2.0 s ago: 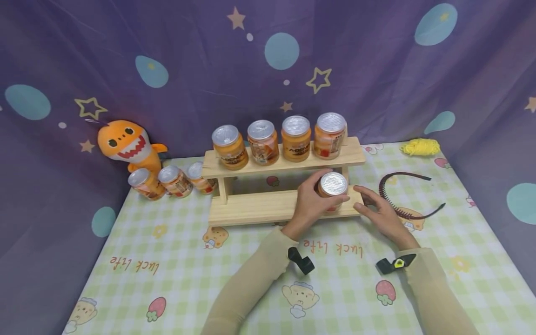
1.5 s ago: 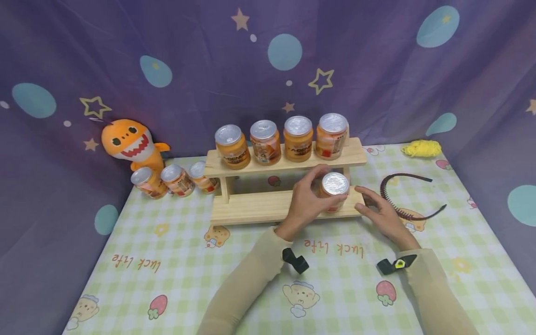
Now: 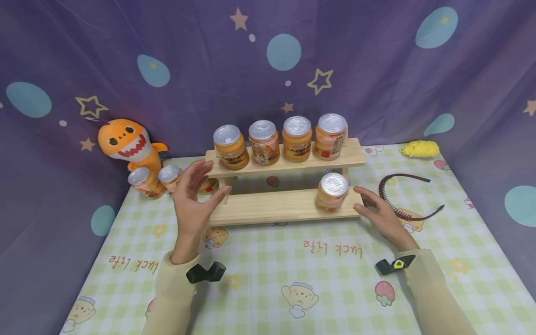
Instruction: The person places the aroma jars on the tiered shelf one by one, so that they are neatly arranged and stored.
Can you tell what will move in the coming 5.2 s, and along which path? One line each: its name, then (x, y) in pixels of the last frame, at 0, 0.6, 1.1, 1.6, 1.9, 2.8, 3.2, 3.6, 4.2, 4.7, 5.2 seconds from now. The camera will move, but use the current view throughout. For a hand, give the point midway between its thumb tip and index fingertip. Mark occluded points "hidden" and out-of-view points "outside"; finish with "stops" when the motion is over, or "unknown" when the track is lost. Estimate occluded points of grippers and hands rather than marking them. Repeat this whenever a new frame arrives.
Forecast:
orange aroma jar with silver lid: (147, 183) (147, 183) (147, 183) (147, 183) (147, 183) (147, 184) (147, 183) (147, 183) (144, 189) (141, 192) (137, 195)
left hand: (212, 173) (163, 171) (134, 170) (129, 170) (125, 171) (137, 174) (138, 174) (137, 173) (133, 178) (131, 181) (130, 184)

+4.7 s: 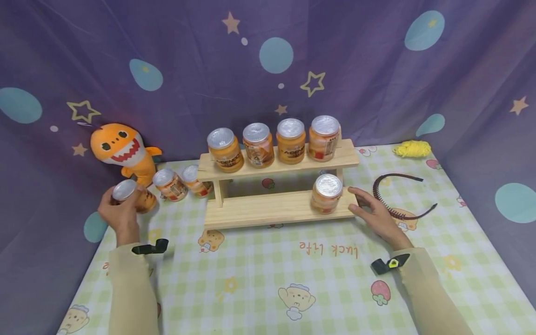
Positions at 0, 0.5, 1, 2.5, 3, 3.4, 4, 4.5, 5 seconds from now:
orange aroma jar with silver lid: (134, 196) (130, 199) (132, 201) (182, 204) (208, 203) (228, 201) (258, 199) (277, 197) (289, 196)
left hand: (124, 186) (123, 189) (127, 190) (177, 196) (204, 196) (226, 195) (257, 192) (276, 189) (289, 187)

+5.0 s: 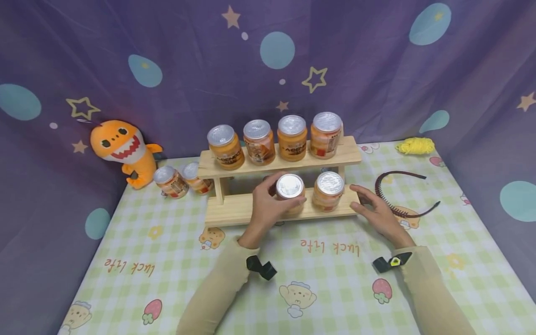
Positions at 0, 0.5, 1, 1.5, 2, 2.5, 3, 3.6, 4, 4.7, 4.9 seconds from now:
left hand: (291, 185) (297, 184) (297, 185) (279, 180) (250, 182) (213, 185) (172, 184) (145, 179) (145, 177) (157, 172) (160, 171)

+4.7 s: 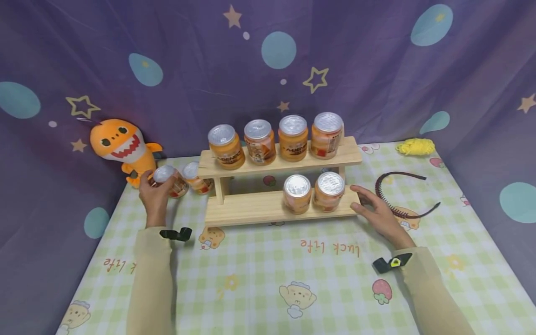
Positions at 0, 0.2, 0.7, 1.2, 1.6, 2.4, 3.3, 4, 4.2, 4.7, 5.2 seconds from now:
peach aroma jar with silver lid: (171, 181) (171, 182) (171, 182) (170, 182) (170, 182) (161, 188) (154, 194) (165, 200) (171, 200) (194, 200) (227, 198)
left hand: (157, 171) (160, 170) (164, 169) (164, 170) (164, 171) (154, 176) (148, 181) (158, 187) (165, 188) (191, 191) (224, 190)

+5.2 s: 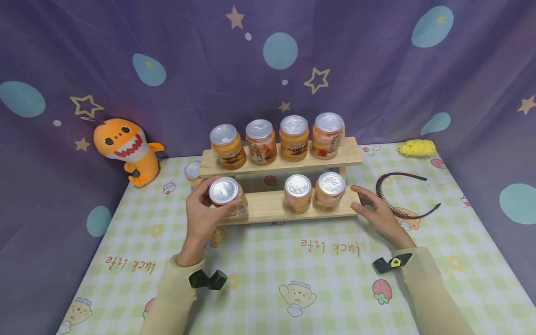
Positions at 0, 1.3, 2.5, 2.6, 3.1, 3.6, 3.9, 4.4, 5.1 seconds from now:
peach aroma jar with silver lid: (228, 197) (264, 196) stops
left hand: (225, 189) (262, 189) (194, 178) (185, 176) (164, 171) (168, 168) (176, 167) (183, 166) (193, 168)

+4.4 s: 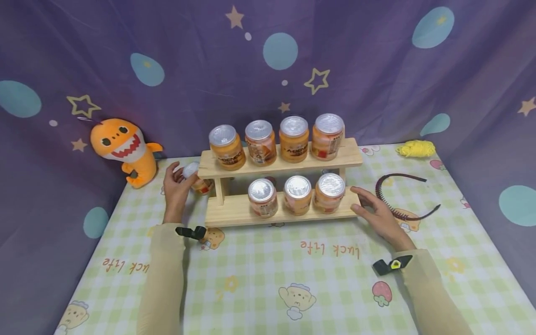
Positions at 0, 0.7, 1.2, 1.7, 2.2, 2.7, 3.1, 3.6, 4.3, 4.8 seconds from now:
peach aroma jar with silver lid: (198, 180) (198, 178) (197, 179) (194, 182) (187, 185) (179, 188) (175, 191) (174, 194) (185, 197) (205, 198)
left hand: (182, 167) (192, 169) (193, 168) (189, 172) (182, 174) (175, 177) (170, 180) (168, 183) (181, 187) (203, 188)

